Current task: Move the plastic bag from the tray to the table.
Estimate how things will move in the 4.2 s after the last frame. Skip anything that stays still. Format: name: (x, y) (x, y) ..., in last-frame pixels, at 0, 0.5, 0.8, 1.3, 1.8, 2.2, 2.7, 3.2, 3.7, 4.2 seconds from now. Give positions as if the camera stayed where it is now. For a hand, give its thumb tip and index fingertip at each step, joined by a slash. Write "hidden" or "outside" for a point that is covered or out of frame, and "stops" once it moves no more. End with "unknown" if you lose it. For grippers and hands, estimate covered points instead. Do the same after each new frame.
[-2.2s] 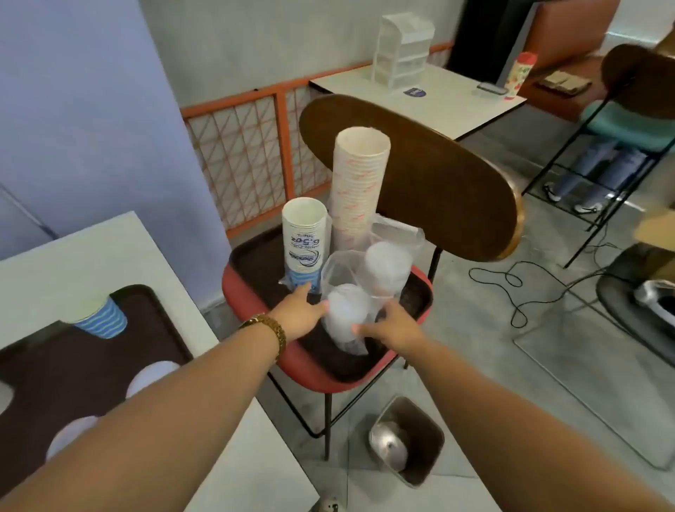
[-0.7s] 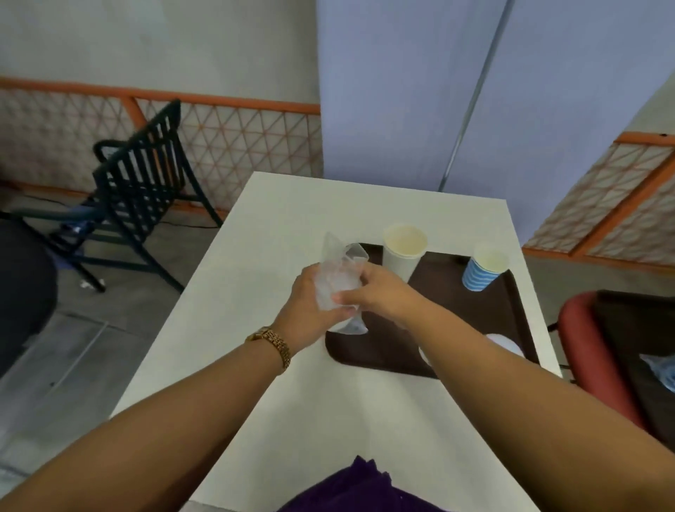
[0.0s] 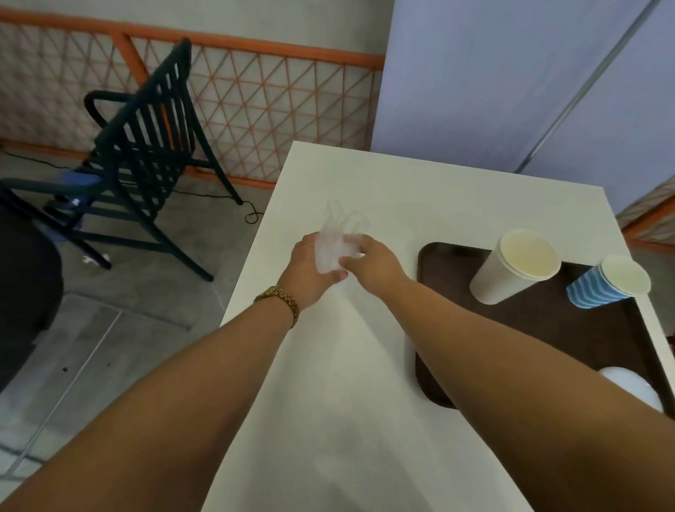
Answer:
clear plastic bag of large white lids: outside outside outside outside outside outside outside outside (416, 317) (387, 273)
left hand: (346, 271)/(324, 235) (347, 327)/(351, 321) (508, 361)/(517, 358) outside outside outside outside outside (404, 324)/(387, 302) (393, 298)/(359, 282)
right hand: (342, 259)/(345, 238) (418, 308)/(411, 304) (521, 361)/(511, 352) outside outside outside outside outside (440, 292)/(427, 289) (392, 257)/(396, 253)

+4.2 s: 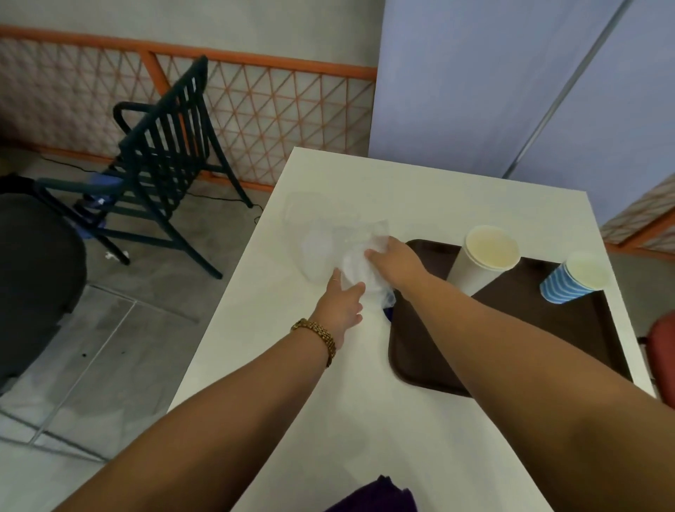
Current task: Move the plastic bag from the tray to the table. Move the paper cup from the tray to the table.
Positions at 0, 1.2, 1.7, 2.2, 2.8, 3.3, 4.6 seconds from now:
wrapped pack of blue-striped 6.5oz cups: outside outside outside outside (590, 322) (329, 318) (278, 323)
left hand: (364, 282)/(339, 270) outside outside outside (619, 320)/(608, 287) (310, 323)/(299, 299) (591, 418)/(599, 419)
right hand: (368, 247)/(374, 245) outside outside outside (624, 337)/(643, 301) (332, 331)/(347, 289) (638, 430)/(631, 416)

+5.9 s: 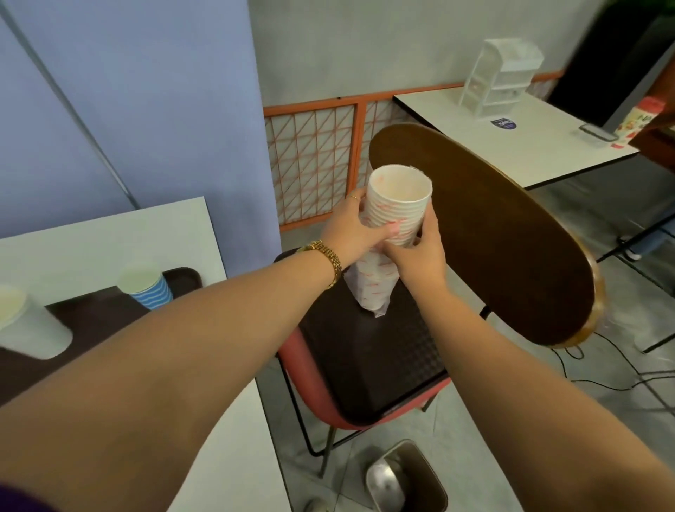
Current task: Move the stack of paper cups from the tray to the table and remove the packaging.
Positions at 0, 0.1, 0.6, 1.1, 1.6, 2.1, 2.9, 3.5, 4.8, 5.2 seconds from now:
tall stack of white paper cups: (388, 234) (366, 236) outside outside outside stops
clear plastic sleeve with red print: (384, 248) (359, 252) outside hidden hidden hidden hidden hidden hidden hidden
left hand: (402, 226)/(371, 189) (383, 227)/(352, 185) (45, 364)/outside outside outside outside outside unknown
right hand: (377, 233)/(419, 192) (358, 235)/(399, 185) (46, 386)/(91, 277) outside outside outside outside unknown

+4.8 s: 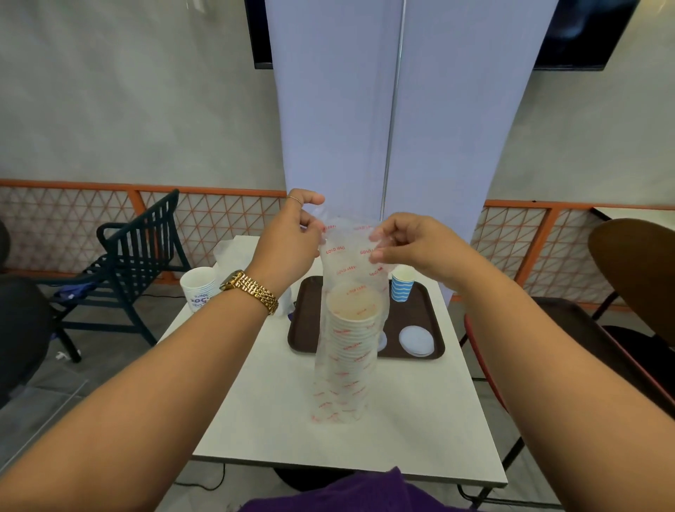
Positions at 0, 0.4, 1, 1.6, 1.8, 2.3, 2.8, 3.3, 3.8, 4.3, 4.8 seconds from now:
tall stack of white paper cups: (348, 350) (348, 350) (346, 342) (350, 341) (352, 342) (350, 344) (345, 305) (356, 301) (342, 320) (313, 338) (282, 314)
clear plastic sleeve with red print: (349, 320) (348, 315) (351, 311) (351, 316) (352, 321) (350, 339) (346, 304) (358, 295) (346, 317) (312, 333) (270, 304)
left hand: (317, 218)/(321, 197) (310, 216)/(311, 195) (367, 354)/(340, 294) (365, 390)/(339, 340) (366, 394)/(337, 348) (347, 412)/(336, 357) (367, 325)/(334, 290) (386, 306)/(334, 265) (331, 301)/(386, 282) (266, 357)/(282, 310) (286, 345)/(256, 316)
right hand: (371, 257)/(371, 242) (401, 256)/(381, 235) (357, 312)/(356, 293) (342, 374)/(354, 328) (342, 387)/(352, 341) (339, 395)/(350, 351) (357, 368)/(368, 324) (398, 335)/(372, 342) (399, 346)/(384, 349) (365, 311)/(368, 324) (248, 259)/(269, 253)

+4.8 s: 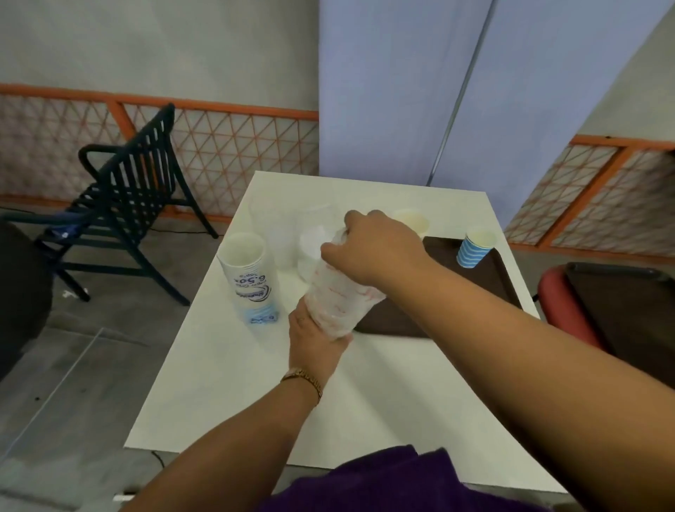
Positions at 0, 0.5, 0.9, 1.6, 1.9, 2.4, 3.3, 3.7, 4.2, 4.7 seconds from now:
tall stack of white paper cups: (343, 290) (319, 278) (313, 280) (320, 283) stops
clear plastic sleeve with red print: (343, 290) (316, 277) (311, 277) (319, 267) (321, 264) (318, 246) (327, 203) (387, 100) (649, 192) (486, 358)
left hand: (357, 336)/(314, 295) (337, 322)/(292, 279) (321, 250)/(275, 207) (284, 172)/(271, 159) (279, 182)/(276, 187) (272, 146)/(274, 148) (309, 233)/(298, 212) (308, 123)/(308, 122) (438, 211)/(421, 209) (404, 343)/(418, 321)
right hand: (326, 237)/(348, 224) (266, 215)/(306, 201) (338, 223)/(342, 209) (372, 174)/(372, 151) (360, 181)/(364, 187) (358, 161)/(359, 159) (365, 198)/(367, 180) (451, 122)/(453, 117) (637, 232)/(637, 231) (545, 391)/(543, 387)

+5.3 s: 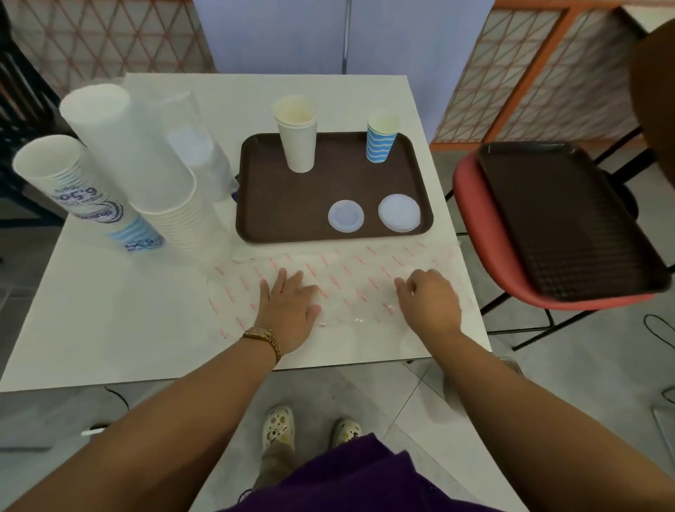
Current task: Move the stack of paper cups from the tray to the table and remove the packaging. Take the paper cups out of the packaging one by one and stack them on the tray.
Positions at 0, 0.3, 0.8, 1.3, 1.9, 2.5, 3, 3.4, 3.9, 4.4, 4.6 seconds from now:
tall stack of white paper cups: (148, 174) (148, 174) (148, 174) (148, 174) (148, 174) (137, 198) (141, 182) (142, 165) stops
clear plastic sleeve with red print: (337, 290) (337, 291) (345, 280) (344, 276) (333, 281) stops
single white paper cup: (124, 146) (124, 146) (124, 146) (124, 146) (124, 146) (119, 147) (63, 64) (205, 34) (286, 61) (283, 110) (263, 131)
left hand: (315, 303)/(313, 283) (319, 306)/(300, 264) (312, 287)/(288, 251) (307, 272)/(276, 241) (176, 238)/(130, 209) (145, 217)/(81, 176) (156, 186)/(76, 134) (169, 165)/(108, 124) (172, 170)/(112, 136) (173, 168)/(108, 129) (173, 169)/(105, 125)
right hand: (399, 277)/(408, 293) (381, 297)/(400, 256) (403, 278)/(414, 249) (377, 264)/(378, 242) (176, 166)/(114, 136) (156, 147)/(141, 140) outside/(83, 10) (238, 92)/(236, 9) (274, 96)/(309, 65) (269, 119)/(301, 71) (188, 96)/(191, 38)

